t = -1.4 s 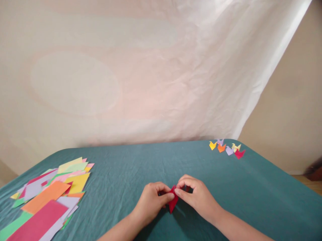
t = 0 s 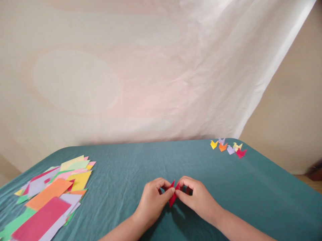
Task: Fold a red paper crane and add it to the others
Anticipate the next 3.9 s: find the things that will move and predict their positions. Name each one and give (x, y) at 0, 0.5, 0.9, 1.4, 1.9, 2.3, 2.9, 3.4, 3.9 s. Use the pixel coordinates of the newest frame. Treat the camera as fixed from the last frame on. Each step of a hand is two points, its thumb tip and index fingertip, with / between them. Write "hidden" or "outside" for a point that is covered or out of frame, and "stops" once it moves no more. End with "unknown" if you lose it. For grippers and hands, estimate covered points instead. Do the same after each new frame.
red paper crane: (173, 195) (173, 191) (174, 189) (174, 188) (173, 185) (175, 193) (174, 192) (175, 197) (174, 196)
left hand: (172, 189)/(173, 195) (171, 187)/(173, 193) (172, 189)/(174, 193) (172, 188)/(173, 193) (174, 182)/(173, 190) (178, 194)/(180, 195) (175, 190)/(174, 194) (175, 194)/(175, 200) (176, 192)/(174, 198)
right hand: (178, 191)/(179, 195) (177, 189)/(178, 194) (179, 189)/(180, 195) (178, 189)/(179, 194) (178, 184)/(177, 190) (178, 188)/(179, 191) stops

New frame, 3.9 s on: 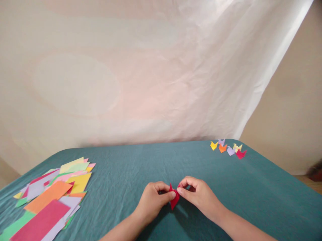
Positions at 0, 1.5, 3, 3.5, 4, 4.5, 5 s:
red paper crane: (174, 198) (173, 190) (175, 189) (176, 188) (172, 186) (171, 189) (174, 199)
left hand: (176, 194)/(175, 200) (172, 188)/(173, 194) (174, 188)/(172, 193) (176, 189)/(174, 191) (174, 184)/(173, 190) (173, 184)/(173, 190) (177, 191)/(175, 197)
right hand: (180, 189)/(180, 193) (177, 193)/(178, 197) (179, 189)/(181, 194) (177, 191)/(180, 199) (174, 196)/(177, 204) (179, 185)/(175, 185) (179, 188)/(176, 188)

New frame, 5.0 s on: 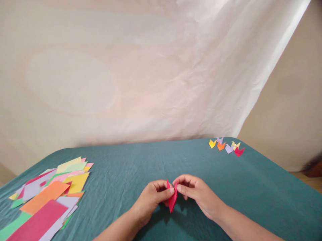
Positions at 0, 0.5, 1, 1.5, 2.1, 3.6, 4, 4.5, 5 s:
red paper crane: (172, 197) (172, 202) (169, 202) (169, 199) (169, 199) (168, 199) (164, 189) (167, 196) (170, 196)
right hand: (178, 187)/(175, 186) (178, 190)/(177, 189) (178, 192)/(178, 193) (179, 191)/(177, 192) (181, 193)/(178, 194) (179, 193)/(179, 196) (177, 193)/(178, 197) (177, 191)/(177, 195) (178, 189)/(176, 191)

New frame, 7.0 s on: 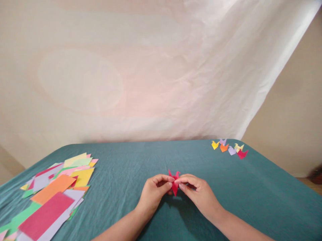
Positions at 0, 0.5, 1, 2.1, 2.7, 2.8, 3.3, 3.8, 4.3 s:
left hand: (175, 183)/(174, 182) (175, 181)/(175, 180) (175, 181)/(174, 182) (175, 181)/(174, 184) (176, 182)/(173, 184) (175, 182)/(172, 183) (175, 182)/(170, 177) (176, 183)/(172, 190) (177, 185)/(174, 191)
right hand: (181, 185)/(175, 184) (180, 185)/(177, 182) (180, 183)/(180, 184) (179, 182)/(181, 186) (180, 181)/(182, 187) (180, 182)/(182, 187) (179, 182)/(183, 183) (182, 178)/(179, 184) (179, 184)/(180, 190)

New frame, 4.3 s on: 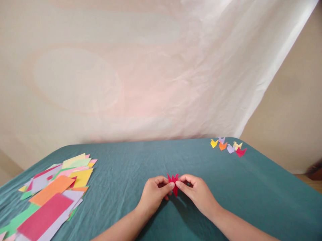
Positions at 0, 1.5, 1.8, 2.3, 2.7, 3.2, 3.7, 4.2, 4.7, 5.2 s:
red paper crane: (174, 183) (175, 191) (177, 185) (174, 184) (175, 183) (171, 180) (175, 186) (177, 187) (176, 186) (173, 184)
left hand: (176, 184)/(172, 190) (175, 182)/(174, 190) (176, 184)/(174, 188) (173, 183)/(171, 188) (173, 183)/(171, 188) (177, 186)/(177, 187) (174, 188)/(175, 192) (174, 187)/(173, 194) (175, 186)/(169, 181) (173, 181)/(172, 181)
right hand: (177, 183)/(178, 189) (174, 191)/(179, 199) (177, 186)/(181, 193) (177, 182)/(181, 190) (178, 182)/(180, 188) (180, 187)/(176, 186) (178, 186)/(179, 191) (178, 184)/(180, 191) (177, 183)/(179, 190) (177, 185)/(173, 184)

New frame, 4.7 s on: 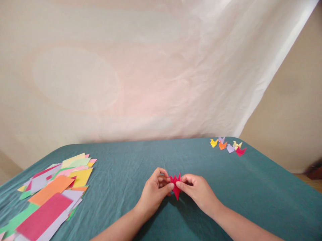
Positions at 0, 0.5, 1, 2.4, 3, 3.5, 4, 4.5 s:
red paper crane: (176, 185) (173, 184) (174, 179) (175, 179) (174, 179) (173, 179) (174, 179) (173, 183)
left hand: (175, 185)/(169, 180) (173, 180)/(172, 181) (175, 181)/(174, 182) (174, 180)/(171, 183) (174, 181)/(166, 175) (177, 183)/(172, 187) (176, 183)/(173, 187) (176, 186)/(175, 192)
right hand: (177, 182)/(179, 190) (177, 185)/(173, 183) (178, 183)/(177, 182) (178, 179)/(179, 184) (177, 180)/(181, 182) (177, 183)/(178, 178) (176, 183)/(177, 188) (176, 183)/(176, 186)

